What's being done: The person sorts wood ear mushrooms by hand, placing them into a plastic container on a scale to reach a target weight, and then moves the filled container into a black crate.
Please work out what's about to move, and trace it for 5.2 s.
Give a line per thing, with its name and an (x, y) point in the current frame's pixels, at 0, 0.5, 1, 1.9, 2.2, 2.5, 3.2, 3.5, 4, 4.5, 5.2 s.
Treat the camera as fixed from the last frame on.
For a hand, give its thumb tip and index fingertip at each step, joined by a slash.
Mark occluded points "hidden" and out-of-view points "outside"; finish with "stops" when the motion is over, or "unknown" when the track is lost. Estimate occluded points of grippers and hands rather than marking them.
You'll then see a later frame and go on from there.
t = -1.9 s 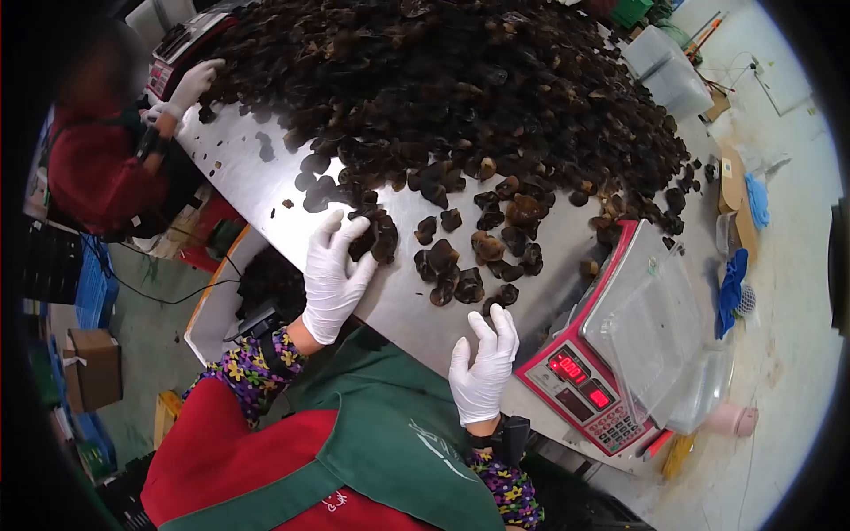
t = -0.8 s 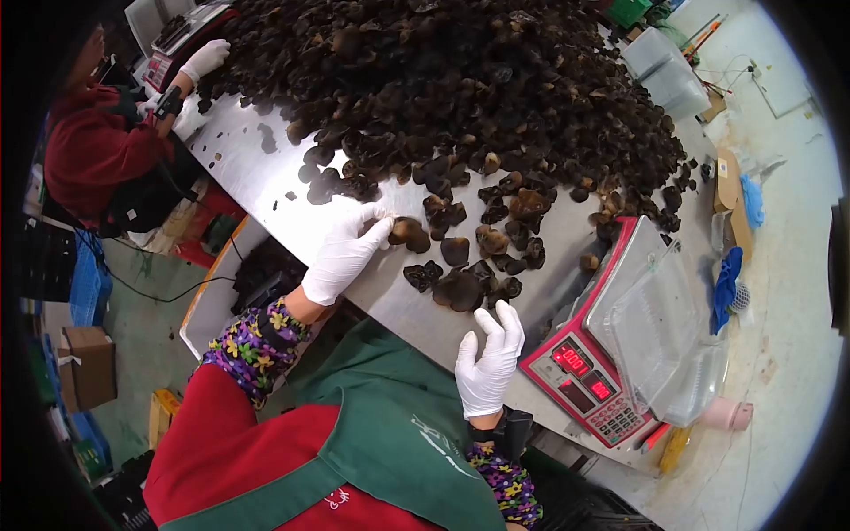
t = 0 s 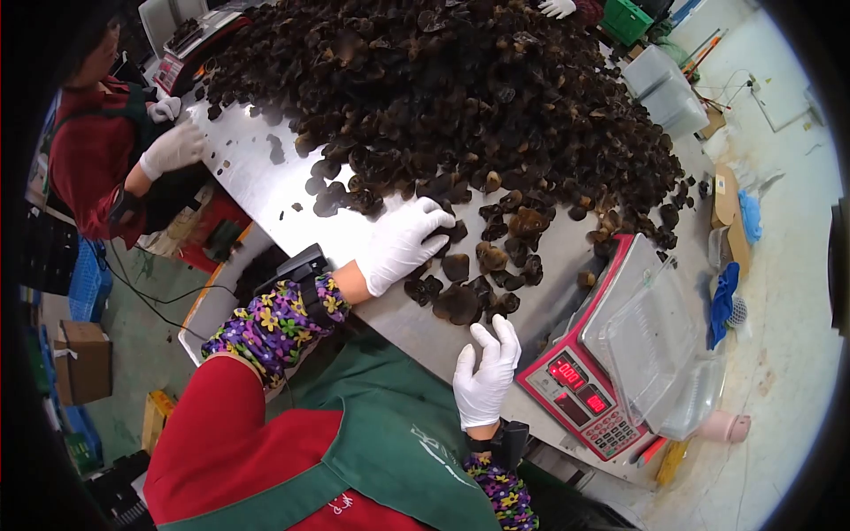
brown wood ear mushroom: (529, 222) (529, 222) (529, 222) (549, 220) (523, 228) (494, 226) (469, 220) (469, 220) hidden hidden hidden
left hand: (449, 240)/(453, 223) (450, 214)/(460, 189) (491, 183)/(505, 176) (543, 214)/(537, 211) (521, 212)/(524, 209) (487, 214)/(486, 225) (409, 237)/(422, 221) (495, 277)/(504, 268) (512, 249)/(533, 213) (543, 253)/(557, 232) (506, 258)/(510, 253)

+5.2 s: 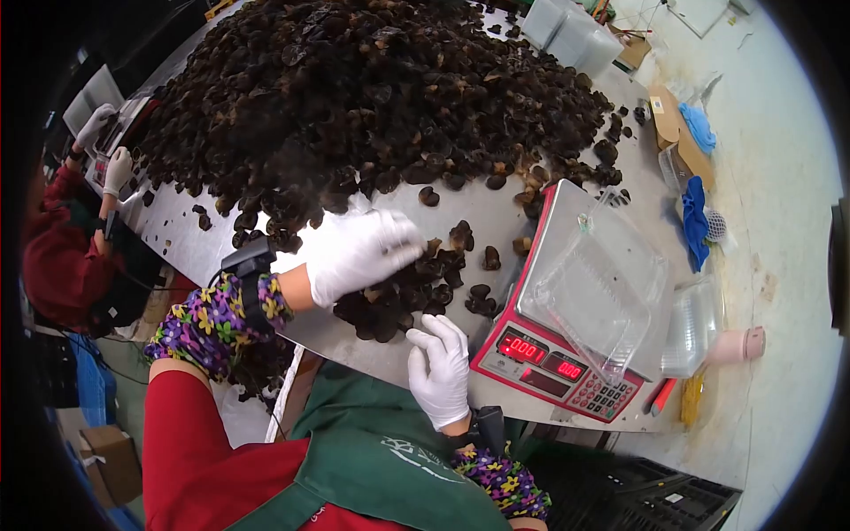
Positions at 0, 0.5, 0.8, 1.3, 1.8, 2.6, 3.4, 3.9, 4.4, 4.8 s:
handful of wood ear mushrooms: (408, 292) (408, 292) (408, 292) (408, 292) (408, 292) (371, 287) (380, 288) (383, 288) (391, 284) (397, 287)
left hand: (411, 252)/(415, 246) (471, 299)/(493, 267) (418, 223)/(429, 203) (367, 222)/(369, 219) (386, 236)/(391, 222) (389, 238)/(397, 208) (378, 263)/(383, 213) (368, 334)/(375, 269) (395, 300)/(401, 244) (399, 284)/(405, 250)
right hand: (416, 349)/(414, 332) (417, 350)/(413, 331) (416, 350)/(413, 332) (415, 351)/(411, 331) (420, 350)/(415, 331) (436, 268)/(466, 244) (403, 298)/(465, 266) (399, 311)/(449, 270) (366, 337)/(422, 276) (378, 322)/(426, 261)

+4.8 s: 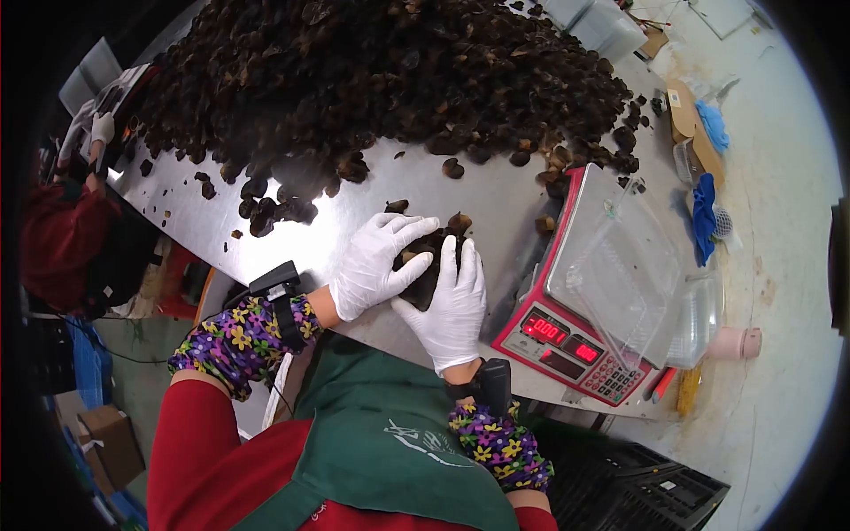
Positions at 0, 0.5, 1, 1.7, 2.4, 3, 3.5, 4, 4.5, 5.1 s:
clear plastic clamshell container: (627, 280) (627, 280) (627, 280) (627, 280) (627, 280) (627, 280) (618, 260) (615, 284) (616, 282) (614, 277)
handful of wood ear mushrooms: (424, 263) (426, 267) (642, 279) (624, 291) (624, 291) (624, 291) (624, 291) (624, 291) (624, 291) (622, 282)
left hand: (425, 259)/(432, 224) (431, 229)/(443, 234) (669, 243)/(660, 254) (619, 233)/(629, 231) (571, 252)/(593, 231) (474, 274)/(489, 257) (586, 279)/(597, 210) (554, 262)/(552, 236) (587, 275)/(569, 201) (568, 263)/(562, 262)
right hand: (397, 298)/(453, 236) (403, 287)/(457, 230) (620, 287)/(689, 254) (645, 344)/(667, 316) (663, 351)/(674, 335) (678, 354)/(684, 338) (695, 262)/(674, 250) (641, 358)/(651, 338) (645, 354)/(654, 337) (635, 347)/(646, 330)

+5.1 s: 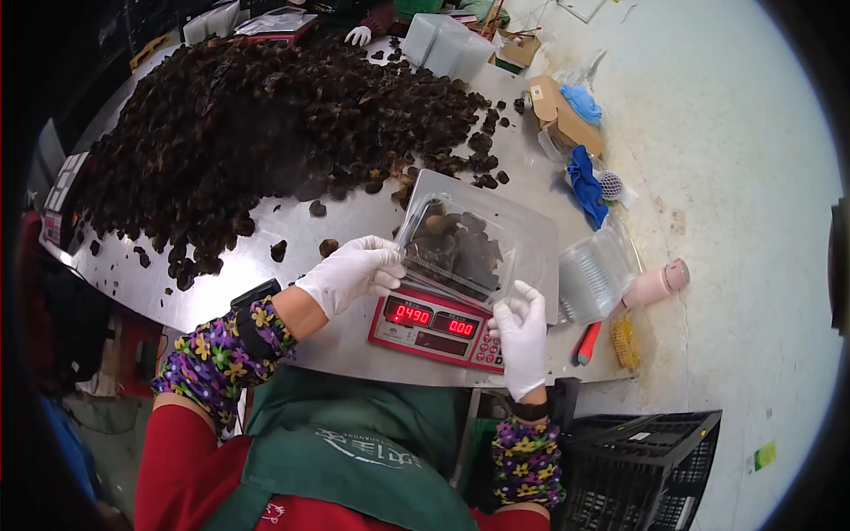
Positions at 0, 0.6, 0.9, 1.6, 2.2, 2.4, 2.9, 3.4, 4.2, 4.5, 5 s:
clear plastic clamshell container: (456, 251) (462, 261) (499, 267) outside hidden hidden hidden hidden hidden hidden hidden
clear plastic clamshell container: hidden hidden hidden hidden (593, 270) (593, 270) (593, 271) (594, 270) (450, 221) (437, 234) (436, 235)
handful of wood ear mushrooms: (456, 250) (462, 261) (508, 274) outside hidden hidden hidden hidden hidden hidden hidden
small dark wood ear mushroom: (278, 252) (278, 252) (278, 252) (278, 252) (278, 252) (278, 252) (281, 251) hidden hidden (475, 249) (475, 249)
small tan wood ear mushroom: (328, 248) (328, 248) (328, 248) (328, 248) (328, 248) (328, 248) (328, 248) (328, 248) (328, 248) (332, 251) (394, 254)
left hand: (399, 249)/(398, 250) (398, 286)/(391, 274) (433, 324)/(424, 308) (438, 336)/(442, 341) (270, 325)/(274, 319) (245, 312)/(244, 303) (281, 257)/(285, 251) (323, 280)/(330, 265) (441, 255)/(455, 250) (338, 258)/(345, 224) (366, 207)/(375, 198)
right hand: (497, 303)/(508, 288) (503, 315)/(511, 314) (492, 346)/(510, 313) outside (616, 290)/(626, 268) (602, 292)/(608, 284) (592, 298)/(596, 298) (608, 282)/(615, 286) (438, 312)/(445, 298) (462, 326)/(473, 297) (461, 306)/(464, 283)

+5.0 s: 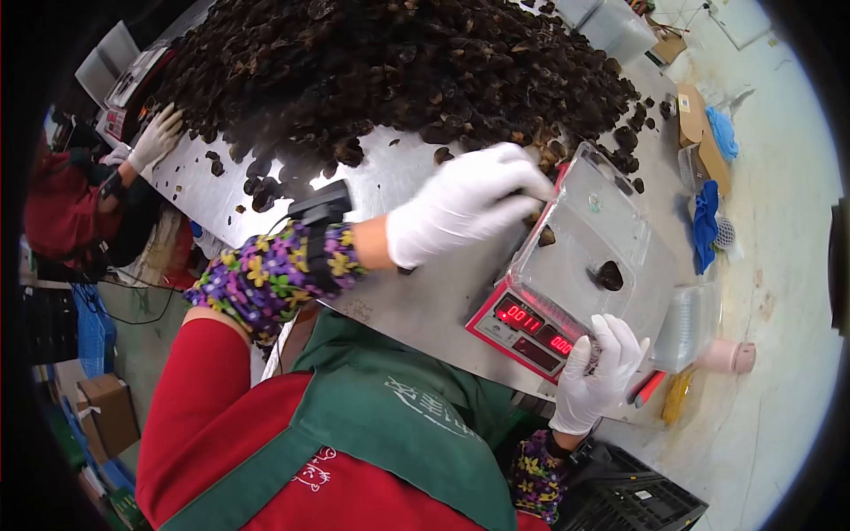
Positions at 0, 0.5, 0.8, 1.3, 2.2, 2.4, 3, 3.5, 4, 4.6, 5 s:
small tan wood ear mushroom: (524, 245) (601, 284) stops
left hand: (531, 203)/(547, 197) (410, 275)/(425, 259) (458, 254)/(471, 237) (466, 189)/(473, 148) (383, 146)/(382, 118) (400, 175)/(413, 153) (373, 265)/(382, 247) (359, 180)/(368, 163) (356, 177)/(356, 173) (316, 166)/(319, 175) (226, 248)/(221, 256)
right hand: (580, 339)/(595, 319) (597, 354)/(604, 340) (586, 343)/(591, 325) (516, 365)/(514, 352) (397, 309)/(396, 279) (399, 309)/(396, 280) (388, 289)/(388, 256) (414, 299)/(417, 271) (414, 299)/(415, 275) stops

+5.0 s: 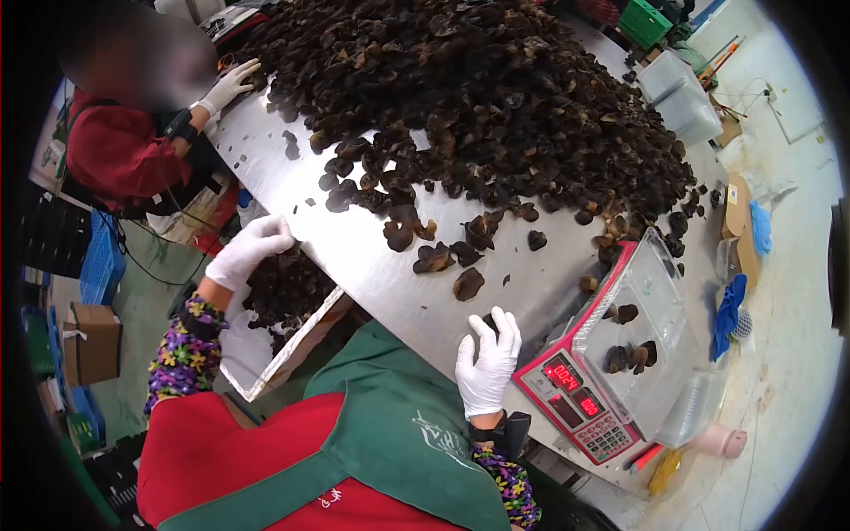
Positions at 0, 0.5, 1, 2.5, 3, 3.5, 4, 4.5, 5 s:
ruffled wood ear mushroom cluster: hidden hidden hidden hidden hidden (455, 244) (435, 231) (549, 256) (641, 331)
broad dark wood ear mushroom: (433, 259) (433, 259) (464, 309) (465, 296) (464, 311) (463, 313) (463, 327) (623, 363) (641, 397)
left hand: (293, 239)/(284, 245) (420, 249)/(428, 234) (454, 314)/(462, 294) (479, 256)/(495, 216) (503, 200)/(517, 180) (452, 238)/(465, 216) (427, 226)/(452, 211) (540, 253)/(566, 226) (623, 320)/(650, 322)
right hand: (469, 339)/(474, 320) (469, 340)/(475, 320) (457, 339)/(485, 307) (451, 317)/(453, 298) (458, 329)/(460, 315) (458, 333)/(461, 316) (459, 343)/(462, 329) (615, 362)/(646, 337) (625, 431)/(641, 421)

